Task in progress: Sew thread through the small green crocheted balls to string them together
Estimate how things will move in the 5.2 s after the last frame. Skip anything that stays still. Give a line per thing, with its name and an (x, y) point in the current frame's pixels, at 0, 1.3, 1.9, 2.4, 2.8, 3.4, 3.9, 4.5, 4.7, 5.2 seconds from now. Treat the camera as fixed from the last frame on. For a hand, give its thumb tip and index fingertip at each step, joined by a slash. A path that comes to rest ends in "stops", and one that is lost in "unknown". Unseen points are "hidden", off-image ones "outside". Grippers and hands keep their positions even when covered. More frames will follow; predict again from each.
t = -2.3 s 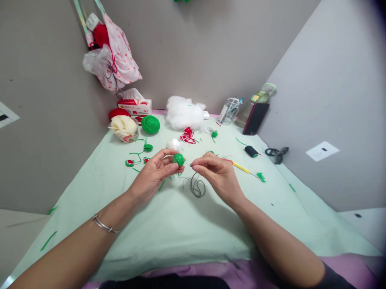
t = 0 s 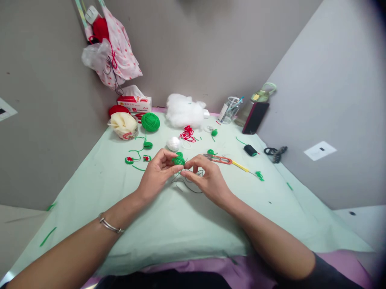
small green crocheted ball: (179, 161) (182, 163) (171, 156) (173, 157) (170, 156) (173, 158) (177, 159) (179, 161) stops
sewing needle: (183, 168) (187, 166) (273, 146) (184, 172) (284, 142) (191, 174) (191, 196) (202, 161) (203, 161) (189, 164)
black thread: (191, 183) (189, 185) (206, 156) (178, 183) (238, 142) (184, 171) (184, 184) (199, 186) (199, 187) (195, 188)
left hand: (184, 166)/(176, 160) (185, 168)/(182, 159) (177, 160)/(173, 153) (177, 162)/(174, 154) (174, 159)/(172, 153) (177, 161)/(175, 154) (178, 162)/(178, 155) stops
right hand: (182, 170)/(187, 172) (189, 168)/(186, 170) (278, 127)/(292, 135) (184, 171)/(182, 182) (310, 122)/(307, 135) (192, 173)/(184, 183) (191, 200)/(182, 210) (203, 164)/(195, 166) (206, 159)/(199, 164) (194, 165)/(193, 171)

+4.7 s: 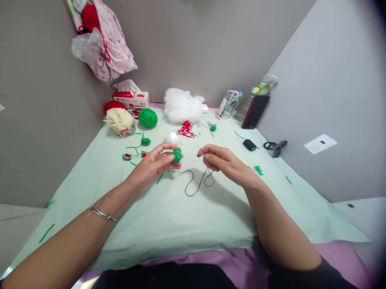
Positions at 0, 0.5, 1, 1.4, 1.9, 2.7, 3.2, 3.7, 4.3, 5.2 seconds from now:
sewing needle: (201, 157) (186, 159) (184, 161) (184, 161) (184, 163) (184, 164) (184, 163) (273, 137) (192, 156) (192, 149)
black thread: (197, 182) (193, 183) (193, 184) (193, 184) (193, 184) (192, 185) (191, 185) (200, 153) (192, 164) (192, 163)
left hand: (176, 154)/(177, 151) (177, 156)/(176, 153) (176, 155)/(174, 153) (176, 155)/(174, 153) (178, 156)/(177, 155) (180, 160)/(178, 157) (186, 167)/(178, 162) (178, 157)/(171, 154) (179, 159)/(175, 156) (182, 161)/(179, 157)
right hand: (203, 153)/(197, 159) (192, 160)/(191, 166) (192, 164)/(189, 169) (192, 164)/(189, 169) (185, 165)/(185, 167) (183, 165)/(185, 166) (186, 164)/(185, 168) (284, 117)/(287, 127) (195, 153)/(195, 158) (191, 159)/(191, 165)

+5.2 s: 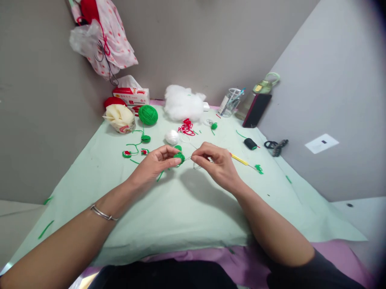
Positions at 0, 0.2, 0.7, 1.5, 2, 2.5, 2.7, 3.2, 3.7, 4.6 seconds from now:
small green crocheted ball: (179, 158) (179, 159) (179, 157) (179, 158) (179, 159) (182, 162) (181, 162) (173, 159) (155, 144) (162, 149)
sewing needle: (193, 147) (194, 146) (228, 129) (192, 155) (190, 157) (188, 161) (186, 160) (188, 160) (273, 134) (199, 143)
black thread: (193, 161) (194, 162) (212, 147) (195, 164) (195, 165) (195, 169) (194, 168) (186, 166) (221, 148) (195, 153)
left hand: (182, 159)/(180, 155) (182, 160)/(180, 155) (181, 158)/(177, 154) (181, 161)/(181, 153) (182, 163)/(182, 155) (185, 167)/(185, 157) (186, 168)/(182, 158) (181, 161)/(173, 157) (162, 146)/(153, 142) (171, 152)/(163, 147)
right hand: (192, 157)/(192, 163) (195, 154)/(197, 162) (233, 129)/(231, 138) (200, 154)/(196, 158) (198, 156)/(193, 161) (190, 160)/(189, 163) (189, 161)/(188, 163) (197, 156)/(193, 158) (281, 119)/(284, 122) (201, 152)/(200, 155)

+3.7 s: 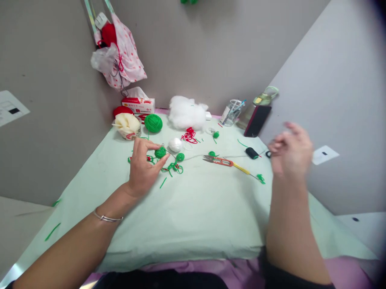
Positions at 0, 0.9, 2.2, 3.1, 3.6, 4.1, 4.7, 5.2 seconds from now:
small green crocheted ball: (160, 152) (167, 156) (189, 167) (188, 169) (186, 167) (181, 161) (180, 156) (180, 157)
sewing needle: (273, 144) (202, 151) (190, 160) (189, 160) (190, 162) (190, 163) (203, 153) (188, 163)
black thread: (223, 157) (198, 162) (207, 210) (209, 212) (210, 213) (209, 214) (209, 212) (206, 211)
left hand: (166, 153)/(158, 150) (175, 159)/(167, 155) (180, 167)/(179, 165) (171, 150)/(167, 165) (184, 173)/(189, 164) (181, 168)/(183, 158) (180, 159)/(179, 152) (181, 159)/(180, 153)
right hand: (280, 131)/(283, 134) (203, 160)/(203, 163) (191, 170)/(189, 169) (190, 171)/(190, 171) (188, 169)/(188, 170) (189, 169)/(189, 174) (203, 159)/(197, 146) (191, 169)/(189, 171)

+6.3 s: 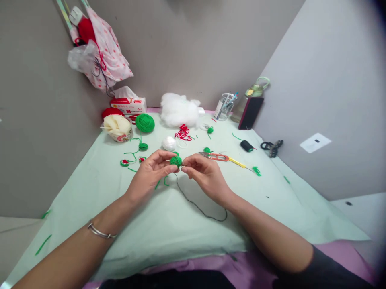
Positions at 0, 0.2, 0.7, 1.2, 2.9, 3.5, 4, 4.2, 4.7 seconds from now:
small green crocheted ball: (176, 162) (176, 163) (167, 157) (164, 155) (161, 150) (174, 162) (177, 166) (176, 164) (174, 159)
sewing needle: (181, 166) (182, 166) (227, 146) (227, 141) (284, 171) (182, 164) (183, 166) (181, 167) (177, 167)
black thread: (200, 210) (200, 210) (191, 193) (200, 168) (260, 171) (189, 184) stops
left hand: (179, 165)/(176, 157) (180, 168)/(177, 159) (172, 162)/(171, 152) (170, 160)/(168, 149) (167, 155)/(162, 146) (178, 167)/(173, 158) (180, 170)/(177, 163) (180, 169)/(176, 162) (177, 164)/(171, 155)
right hand: (181, 167)/(183, 168) (182, 167)/(183, 167) (235, 133)/(233, 136) (234, 132)/(230, 133) (307, 132)/(292, 145) (186, 165)/(183, 167) (187, 168)/(185, 171) (184, 170)/(182, 174) (177, 170)/(178, 173)

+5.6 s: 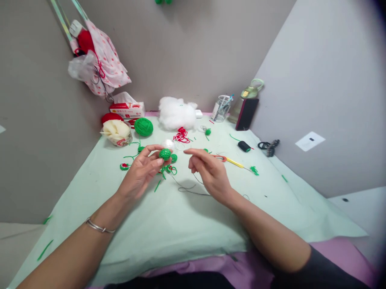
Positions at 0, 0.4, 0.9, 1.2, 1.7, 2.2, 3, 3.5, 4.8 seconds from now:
small green crocheted ball: (165, 154) (154, 148) (77, 135) (83, 139) (94, 137) (170, 164) stops
sewing needle: (192, 161) (204, 145) (288, 129) (274, 141) (292, 133) (188, 162) (182, 165) (182, 164) (180, 167)
black thread: (193, 188) (209, 184) (198, 139) (199, 144) (200, 147) (183, 149) (186, 149) stops
left hand: (165, 159)/(163, 149) (156, 151)/(153, 144) (85, 135)/(72, 133) (87, 140)/(83, 138) (100, 135)/(93, 136) (173, 170)/(174, 157) stops
right hand: (195, 158)/(183, 153) (206, 144)/(205, 146) (283, 125)/(284, 133) (280, 124)/(276, 121) (289, 133)/(287, 132) (195, 161)/(190, 162) (193, 166)/(183, 168) (192, 166)/(184, 167) (189, 170)/(183, 171)

